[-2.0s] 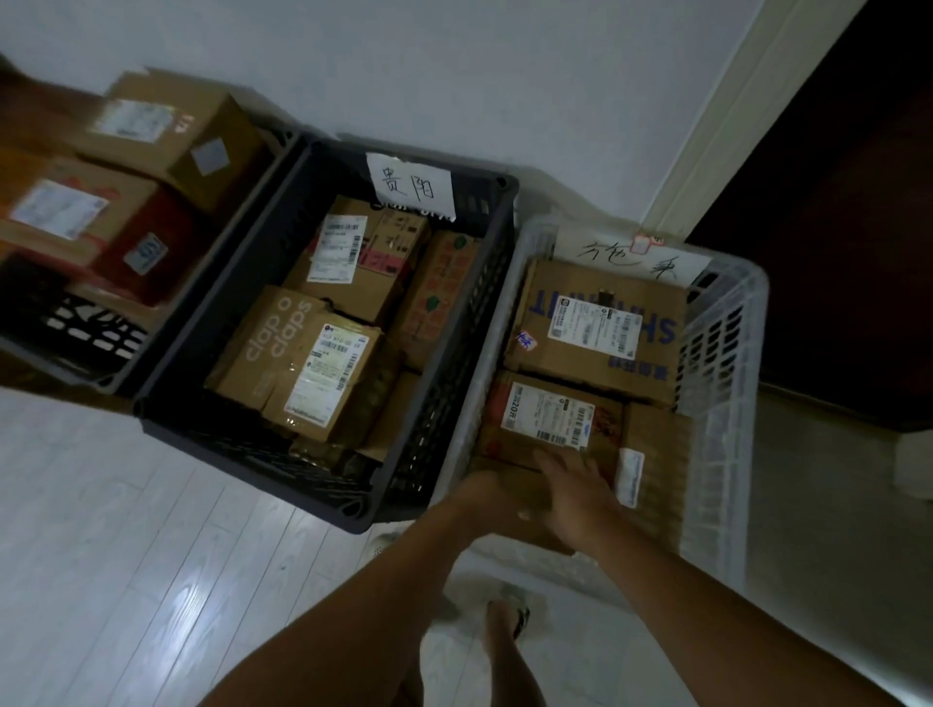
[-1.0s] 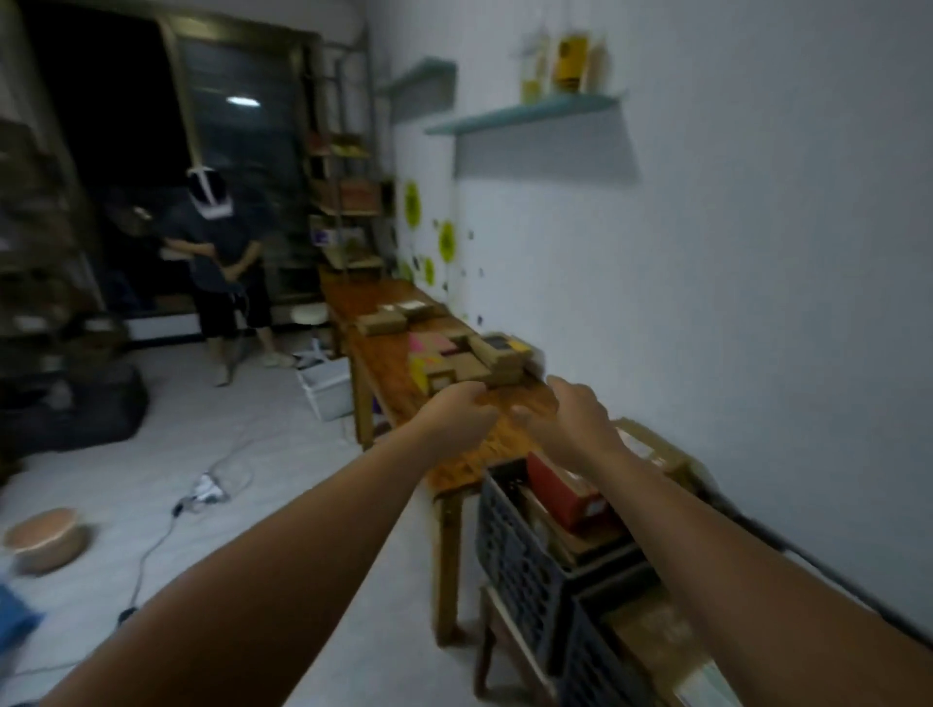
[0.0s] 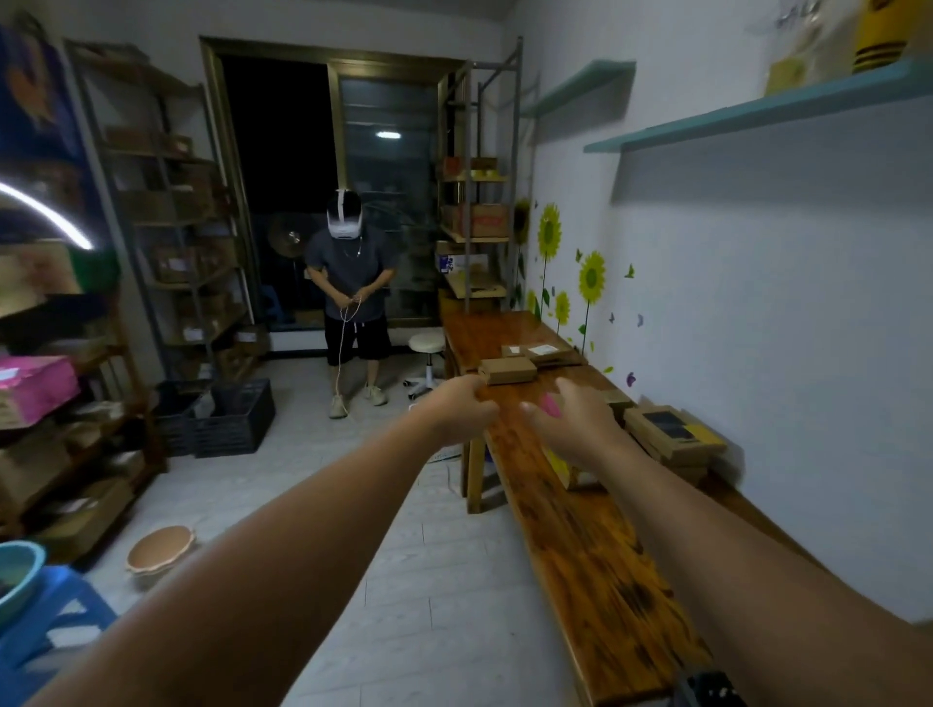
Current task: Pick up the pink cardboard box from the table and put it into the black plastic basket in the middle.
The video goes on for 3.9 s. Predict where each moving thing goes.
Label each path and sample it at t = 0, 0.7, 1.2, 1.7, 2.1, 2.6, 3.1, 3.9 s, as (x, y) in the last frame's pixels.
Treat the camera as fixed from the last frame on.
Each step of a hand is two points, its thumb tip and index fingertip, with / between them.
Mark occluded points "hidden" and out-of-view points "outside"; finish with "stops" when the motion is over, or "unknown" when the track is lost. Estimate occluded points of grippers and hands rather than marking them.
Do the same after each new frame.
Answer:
left hand: (500, 405)/(499, 390) (454, 341)/(459, 338) (455, 329)/(456, 326) (467, 309)/(469, 307) (481, 303)/(486, 303) (530, 323)/(537, 324) (574, 367)/(579, 373) (552, 379)/(557, 387)
right hand: (520, 401)/(556, 378) (463, 336)/(495, 326) (459, 324)/(485, 322) (475, 309)/(497, 307) (483, 302)/(504, 313) (529, 319)/(555, 336) (587, 378)/(603, 388) (562, 394)/(576, 408)

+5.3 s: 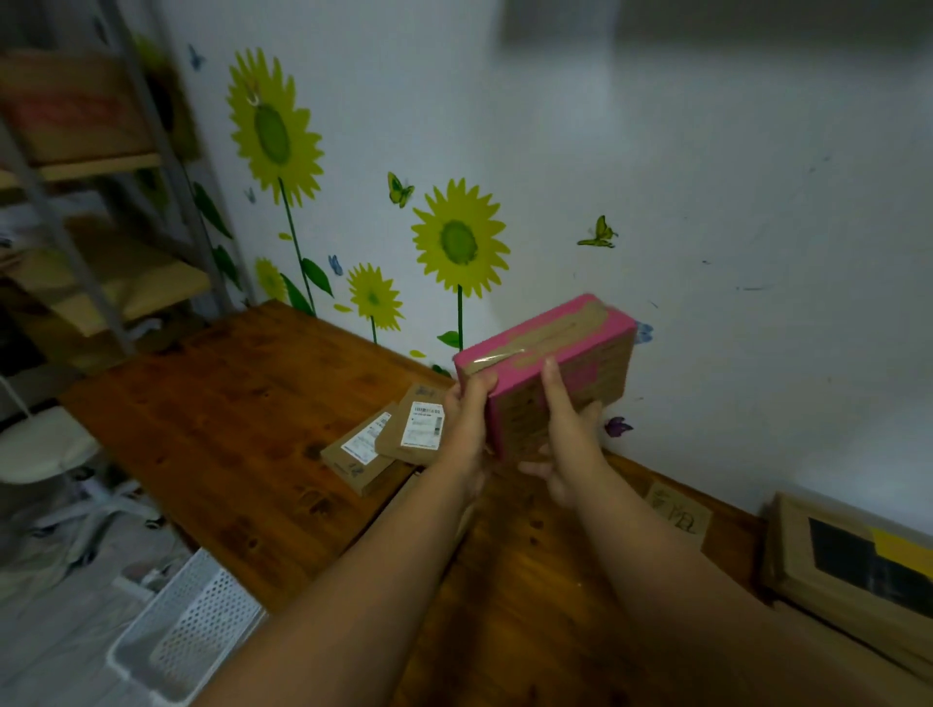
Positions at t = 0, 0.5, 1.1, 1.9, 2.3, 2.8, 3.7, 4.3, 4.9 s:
pink cardboard box: (547, 372) (572, 370) (561, 377) (557, 422) (557, 449) (584, 411) (647, 445) outside hidden
left hand: (499, 372)/(486, 378) (519, 380)/(528, 388) (573, 452)/(518, 385) (516, 420)/(515, 399) (525, 409)/(531, 378) (518, 372)/(522, 371) (588, 388)/(582, 391) (856, 562)/(840, 545) unknown
right hand: (541, 359)/(585, 385) (562, 375)/(582, 374) (549, 397)/(601, 383) (581, 412)/(625, 393) (597, 406)/(605, 390) (653, 399)/(672, 391) (723, 419)/(736, 422) outside unknown

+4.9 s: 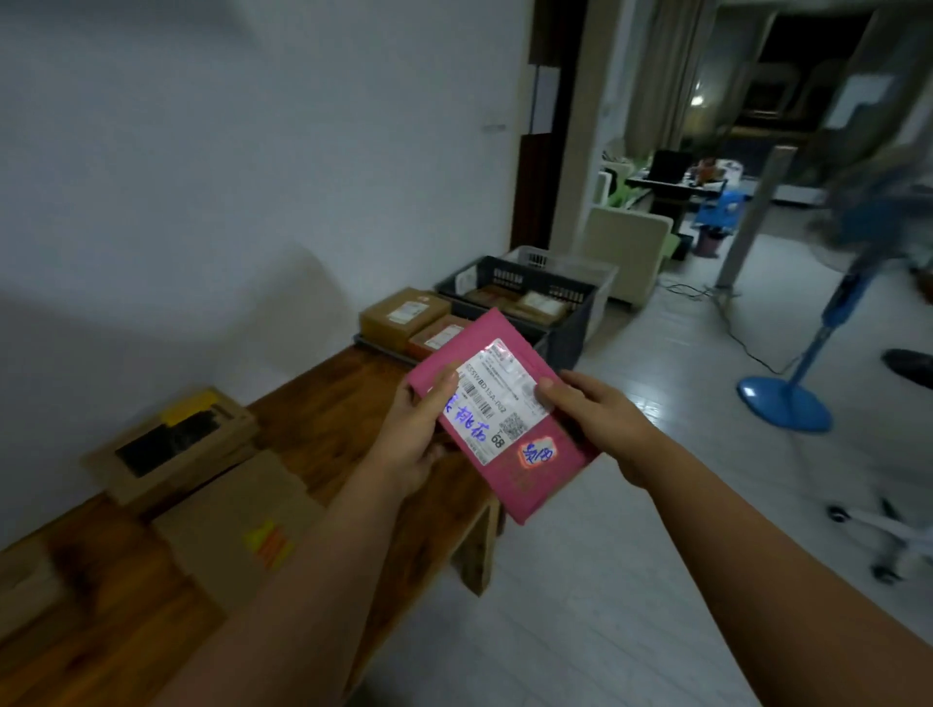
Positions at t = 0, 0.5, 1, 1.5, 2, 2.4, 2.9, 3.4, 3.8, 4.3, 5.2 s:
pink cardboard box: (503, 413) (620, 384) (621, 317) (617, 278) (578, 254) (529, 219) (505, 257) (495, 271) (482, 291) stops
left hand: (461, 378)/(446, 372) (605, 322)/(591, 337) (593, 274)/(612, 286) (604, 236)/(607, 253) (569, 239)/(568, 248) (526, 215)/(519, 218) (502, 256)/(500, 259) (494, 271)/(489, 274) (485, 289)/(469, 294) stops
right hand: (539, 377)/(554, 371) (652, 337)/(648, 338) (643, 270)/(642, 274) (640, 240)/(633, 247) (595, 225)/(588, 231) (545, 201)/(541, 201) (514, 240)/(507, 239) (503, 256)/(495, 259) (492, 279)/(484, 284) (487, 284)/(480, 288) (489, 268)/(484, 269)

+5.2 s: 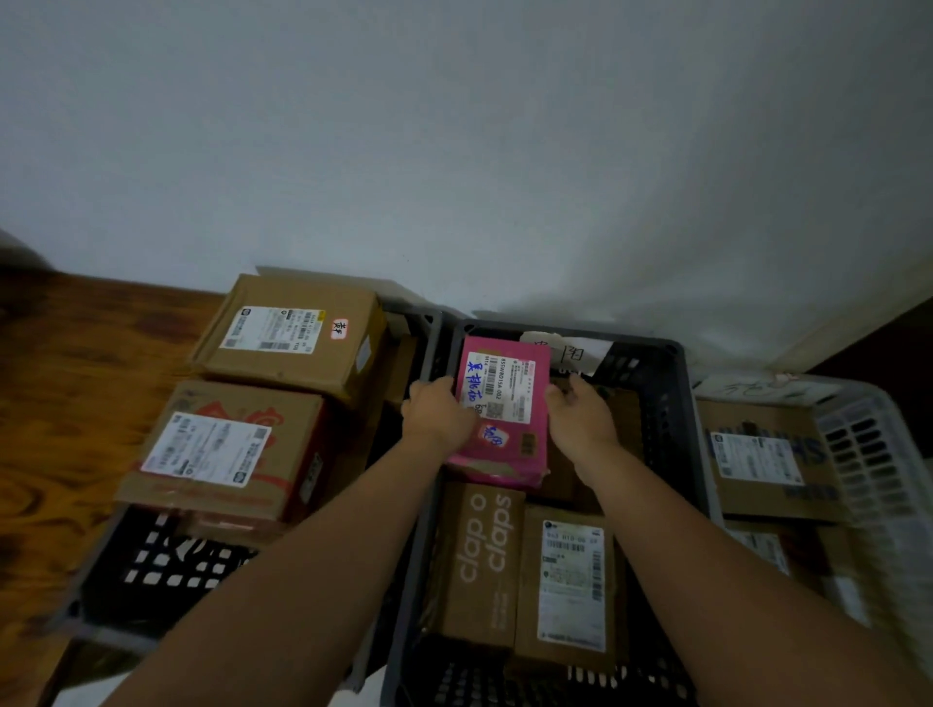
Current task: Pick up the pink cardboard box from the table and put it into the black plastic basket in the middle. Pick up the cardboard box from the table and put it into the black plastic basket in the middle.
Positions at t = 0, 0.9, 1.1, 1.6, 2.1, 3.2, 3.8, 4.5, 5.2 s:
pink cardboard box: (501, 408) (515, 514) (515, 514) hidden hidden hidden hidden hidden hidden
left hand: (472, 408)/(448, 385) outside outside unknown
right hand: (554, 384)/(575, 370) (118, 549)/(197, 406) outside unknown

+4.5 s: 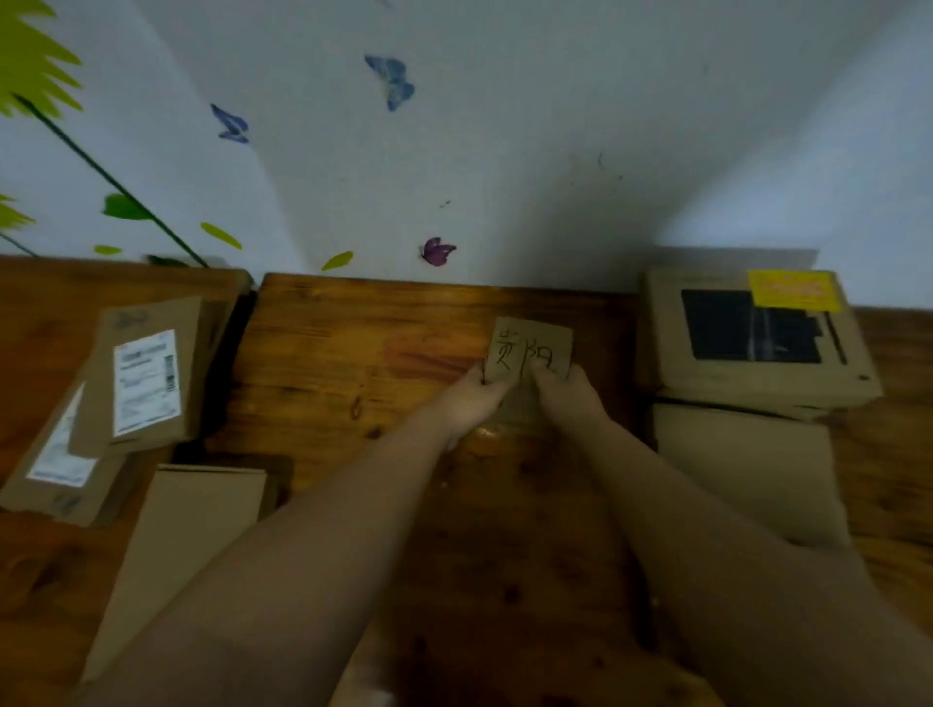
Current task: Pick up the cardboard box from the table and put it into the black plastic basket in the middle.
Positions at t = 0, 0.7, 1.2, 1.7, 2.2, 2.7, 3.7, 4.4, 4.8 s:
small brown cardboard box with handwriting: (525, 370) (394, 339) (412, 340) (373, 342) (403, 320) (377, 286) (422, 264) (417, 264) (408, 281)
left hand: (518, 369)/(503, 367) (317, 266)/(336, 252) (298, 258)/(369, 247) (241, 186)/(320, 212) (334, 274)/(312, 188) (333, 293)/(294, 193) (97, 103)/(276, 94) (270, 150)/(283, 53) (261, 148)/(302, 77)
right hand: (536, 361)/(558, 367) (412, 328)/(412, 314) (404, 307)/(470, 249) (313, 288)/(456, 201) (360, 260)/(508, 168) (484, 203)/(499, 153) (470, 206)/(484, 123) (526, 152)/(454, 129) (424, 127)/(426, 116)

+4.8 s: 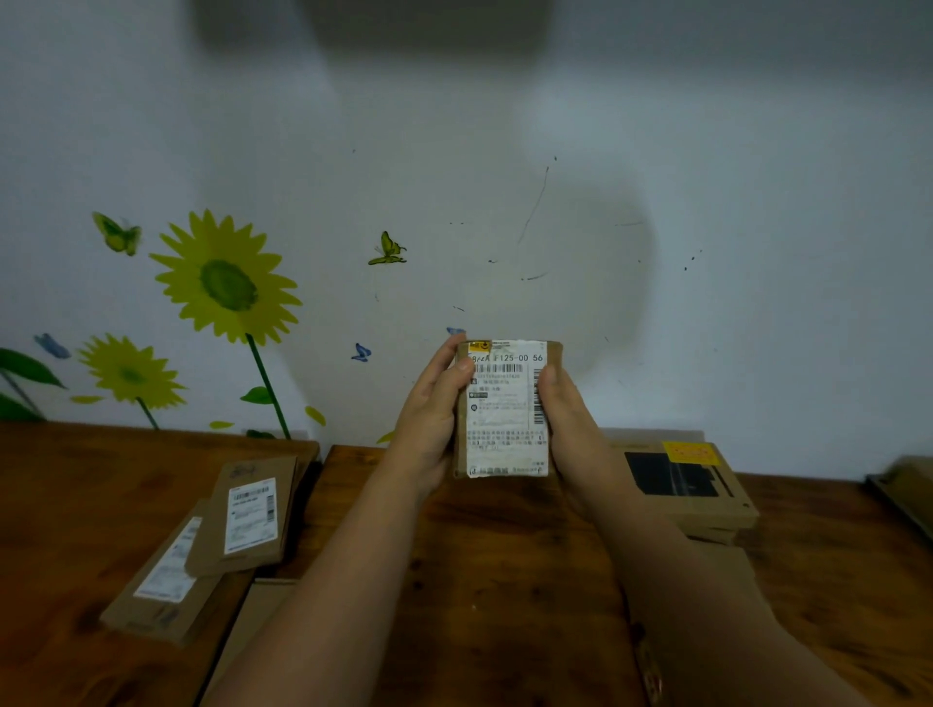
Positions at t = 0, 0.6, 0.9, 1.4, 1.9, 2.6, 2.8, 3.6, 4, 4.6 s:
small brown cardboard box with handwriting: (506, 408) (504, 406) (516, 393) (536, 403) (678, 476) outside outside outside outside outside
left hand: (474, 364)/(473, 345) (471, 359)/(468, 341) (486, 388)/(471, 350) (509, 427)/(491, 364) (659, 501)/(609, 413) outside outside outside outside outside
right hand: (541, 362)/(517, 358) (537, 363)/(513, 355) (550, 359)/(525, 352) (578, 370)/(547, 362) (729, 452)/(674, 443) outside outside unknown

